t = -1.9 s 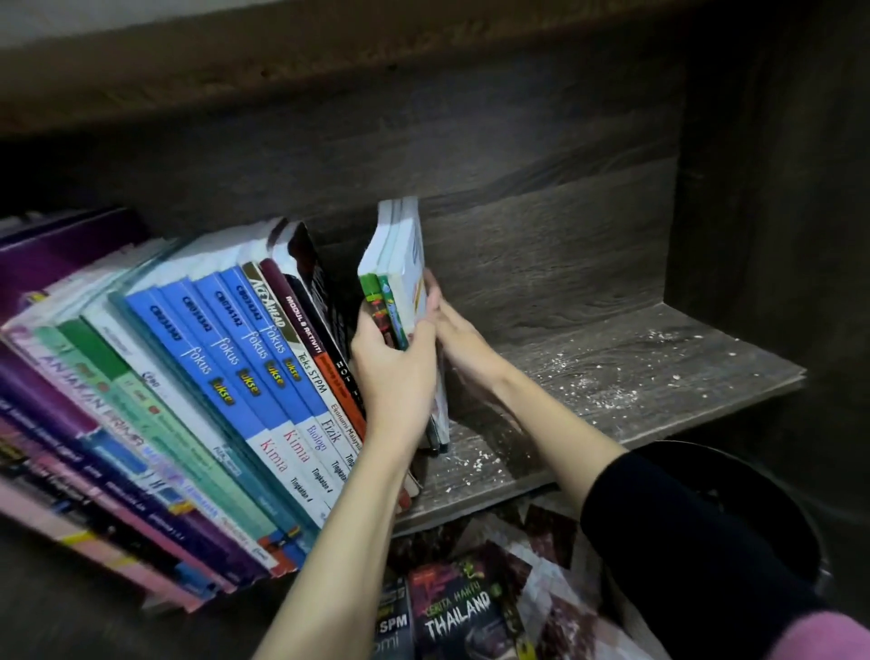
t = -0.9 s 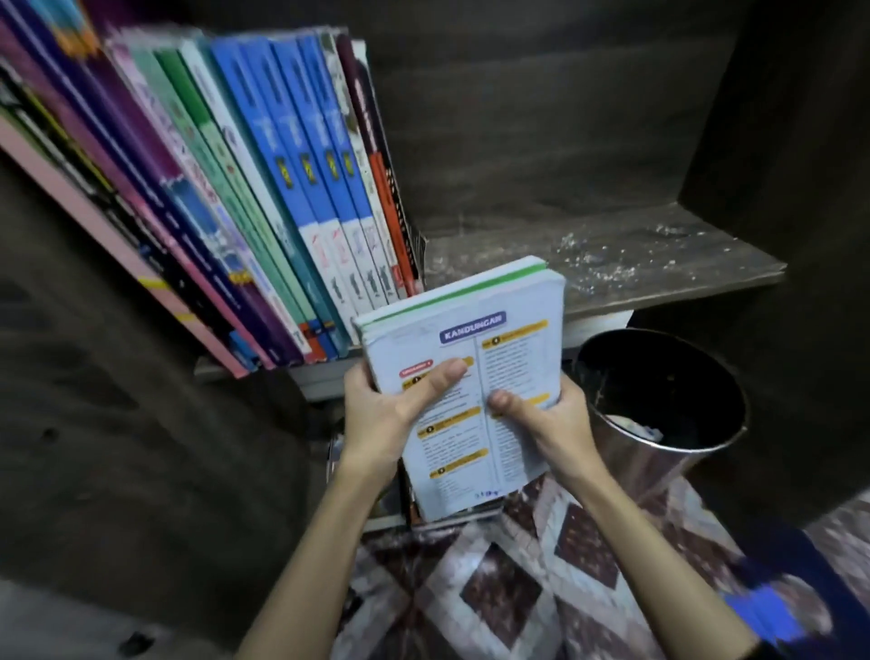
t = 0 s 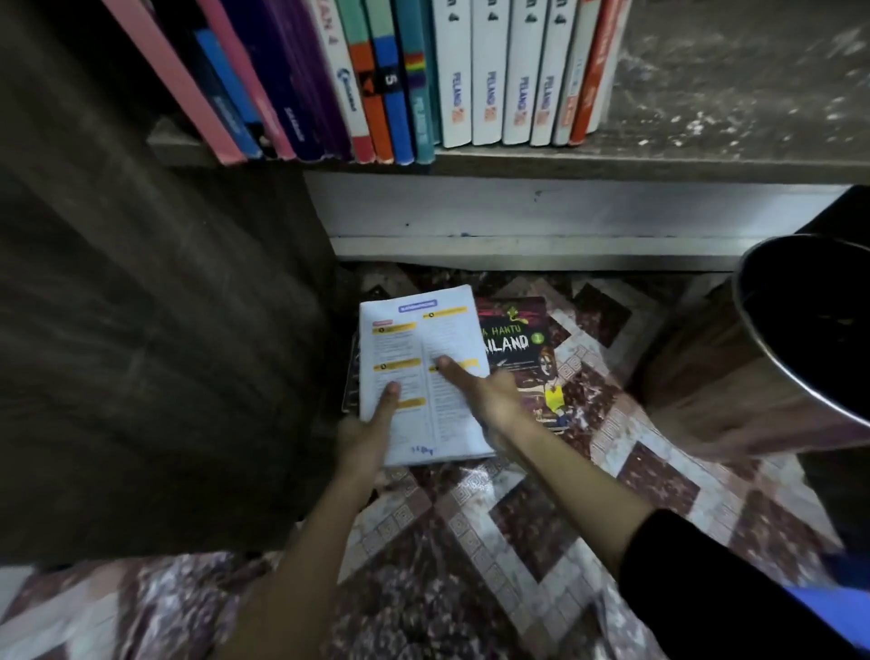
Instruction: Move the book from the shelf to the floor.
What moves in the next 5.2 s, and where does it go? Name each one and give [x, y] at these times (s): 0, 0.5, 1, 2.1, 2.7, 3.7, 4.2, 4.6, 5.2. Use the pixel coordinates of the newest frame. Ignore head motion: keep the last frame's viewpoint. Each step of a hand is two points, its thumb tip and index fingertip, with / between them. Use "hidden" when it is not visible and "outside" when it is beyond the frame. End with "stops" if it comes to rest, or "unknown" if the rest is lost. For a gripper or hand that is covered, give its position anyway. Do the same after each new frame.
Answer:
small books with white contents page on top: [424, 376] [390, 351] [387, 356] [361, 345] stops
bunch of books with dark Hot Tips cover: [591, 71] [591, 71] [591, 71] [591, 71] [591, 71] outside outside outside outside
left hand: [398, 384]/[396, 402] [382, 361]/[361, 360] [372, 388]/[340, 353] [513, 354]/[484, 340] unknown
right hand: [434, 365]/[440, 379] [412, 385]/[407, 371] [443, 393]/[435, 391] [595, 318]/[591, 325] outside outside outside outside outside

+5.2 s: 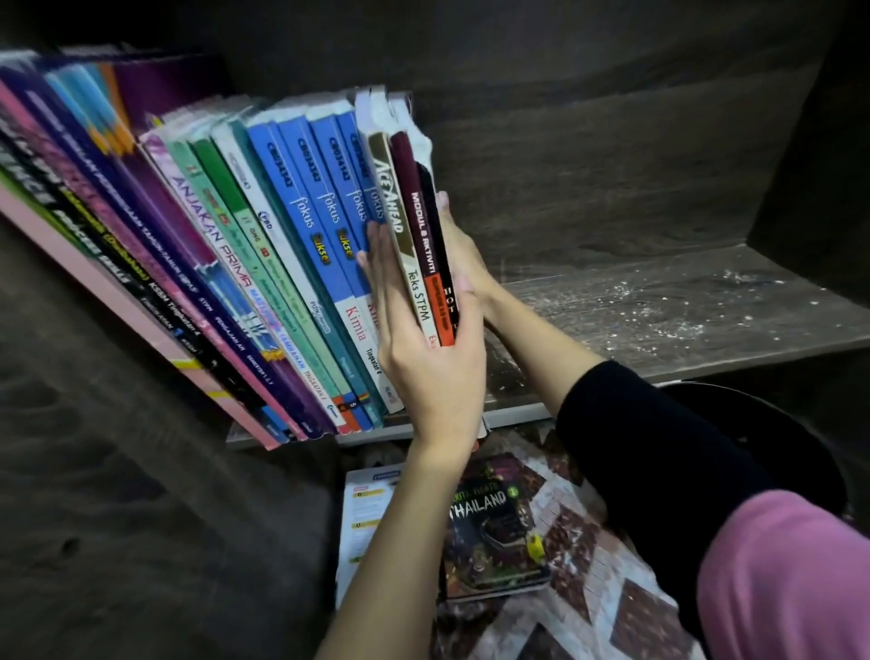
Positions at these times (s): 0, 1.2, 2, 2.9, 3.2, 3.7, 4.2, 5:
bunch of books with dark Hot Tips cover: [424, 265] [776, 529] outside outside outside [642, 648] stops
left hand: [457, 278]/[366, 241] [677, 471]/[656, 471] outside outside outside/[586, 617] outside/[606, 641] [584, 609]/[551, 583] [377, 351]/[363, 281]
right hand: [429, 196]/[402, 230] outside/[857, 477] outside outside outside outside [686, 595]/[687, 575] [437, 398]/[441, 372]

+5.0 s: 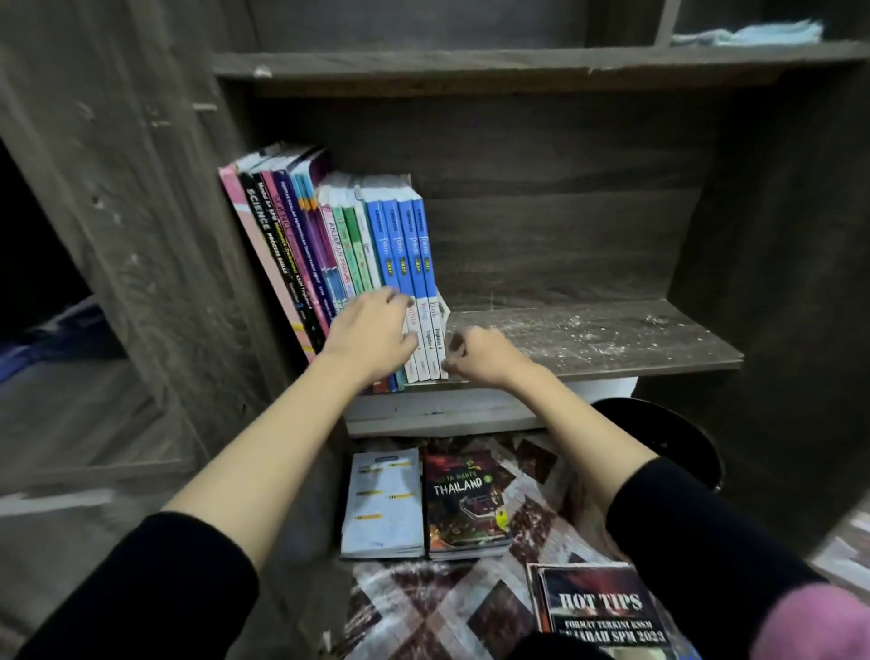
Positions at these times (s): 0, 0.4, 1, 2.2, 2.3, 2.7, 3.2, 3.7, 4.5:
pair of blue Fokus books with Fizik cover: [424, 283] [424, 283] [431, 275] [429, 281] [426, 281] [420, 278] [439, 274] [546, 330] [607, 556]
left hand: [418, 323]/[411, 286] [398, 250]/[378, 182] [393, 257]/[375, 195] [457, 295]/[384, 259] [451, 296]/[383, 259] [442, 297]/[392, 268] [424, 289]/[399, 283] [498, 317]/[488, 315] [555, 550]/[552, 547]
right hand: [445, 360]/[448, 349] [402, 308]/[433, 274] [421, 303]/[436, 280] [448, 268]/[427, 273] [443, 264]/[419, 271] [433, 235]/[411, 256] [474, 216]/[481, 264] [602, 278]/[609, 332] [648, 541]/[652, 576]

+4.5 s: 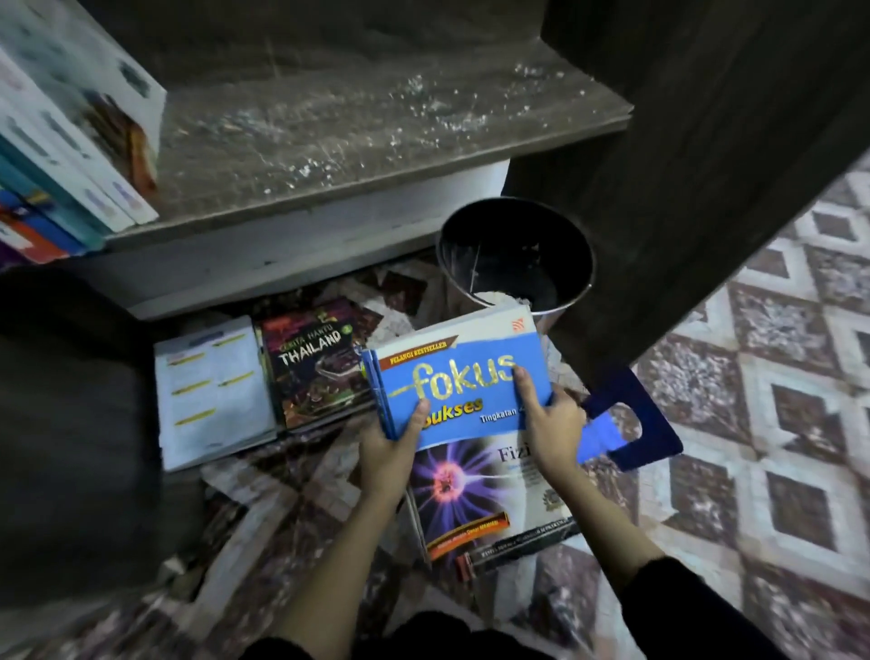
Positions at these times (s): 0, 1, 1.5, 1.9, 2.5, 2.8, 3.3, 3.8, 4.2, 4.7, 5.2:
pair of blue Fokus books with Fizik cover: [469, 433] [489, 472] [489, 474] [480, 458] stops
pair of blue Fokus books with Kimia cover: [82, 143] [82, 143] [82, 143] [82, 143] [82, 143] [82, 143] [82, 143] outside outside outside outside
left hand: [421, 403]/[418, 400] [453, 450]/[433, 466] [432, 439]/[408, 434] [417, 447]/[405, 439] [260, 354]/[243, 345] outside unknown
right hand: [521, 368]/[525, 396] [515, 421]/[543, 442] [518, 429]/[529, 407] [485, 431]/[493, 426] [336, 317]/[357, 317] [166, 200]/[198, 207] outside outside outside outside/[54, 46] outside

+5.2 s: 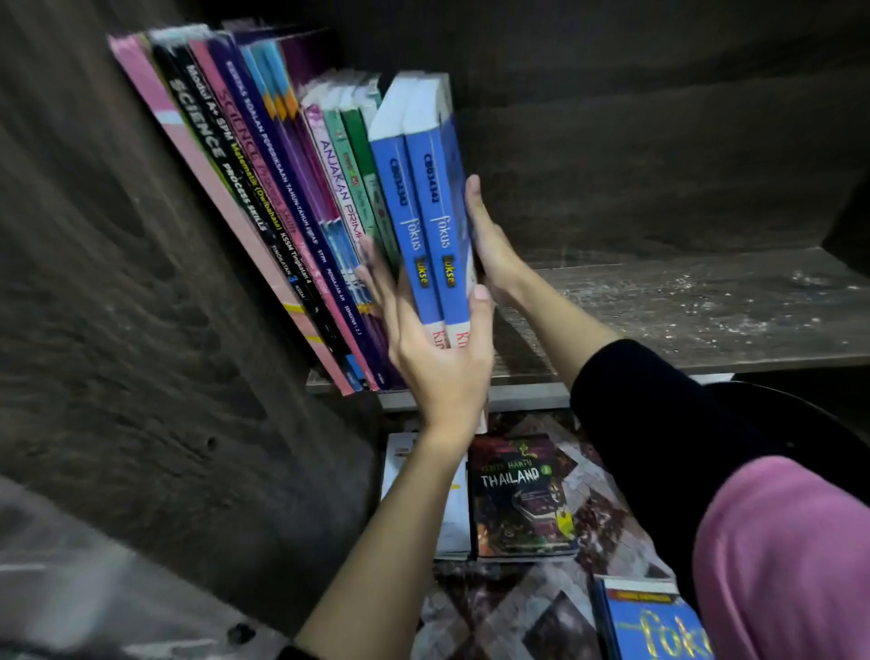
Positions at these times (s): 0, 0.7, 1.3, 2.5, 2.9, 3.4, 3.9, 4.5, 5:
pair of blue Fokus books with Kimia cover: [432, 259] [484, 417] [490, 649] [480, 658] [481, 657] outside stops
bunch of books with teal Strategi PdP cover: [367, 177] [367, 177] [367, 177] [367, 177] [367, 177] [367, 177] [367, 177] [367, 177] [402, 239]
left hand: [476, 283]/[389, 244] [443, 448]/[416, 414] [422, 571]/[405, 561] [422, 600]/[391, 621] [427, 598]/[409, 565] [461, 563]/[446, 559] [425, 418]/[420, 406] [369, 188]/[335, 82] [364, 199]/[335, 86]
right hand: [458, 179]/[426, 223] [545, 344]/[553, 343] [451, 597]/[521, 564] [473, 614]/[479, 578] [492, 601]/[495, 584] [522, 560]/[533, 564] [514, 431]/[521, 431] [386, 286]/[432, 237] [404, 278]/[434, 225]

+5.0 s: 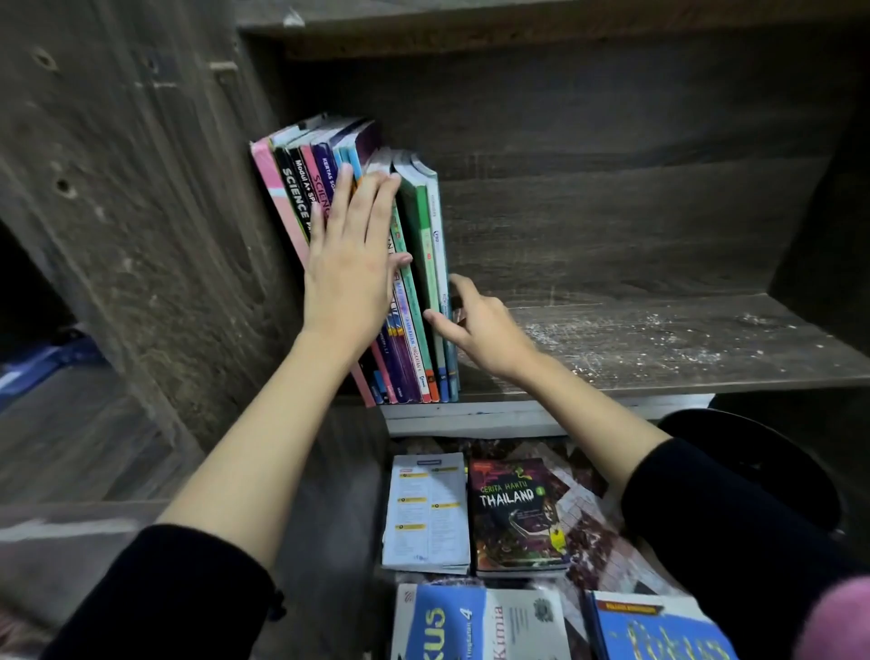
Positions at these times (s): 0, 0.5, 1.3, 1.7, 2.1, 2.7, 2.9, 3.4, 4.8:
bunch of books with teal Strategi PdP cover: [430, 279] [438, 295] [423, 288] [414, 285] [419, 297] [491, 485] [500, 564] outside outside
left hand: [398, 249]/[385, 172] [406, 232]/[381, 173] [454, 316]/[396, 278] [444, 327]/[407, 302] [438, 348]/[402, 346] [400, 495]/[392, 493] [414, 521]/[416, 528] [415, 579]/[408, 595] [429, 603]/[409, 568]
right hand: [425, 309]/[447, 269] [436, 345]/[441, 308] [466, 270]/[445, 290] [439, 230]/[419, 248] [477, 227]/[477, 280] [490, 412]/[539, 447] [470, 482]/[518, 501] [445, 570]/[487, 579] [504, 591]/[515, 582]

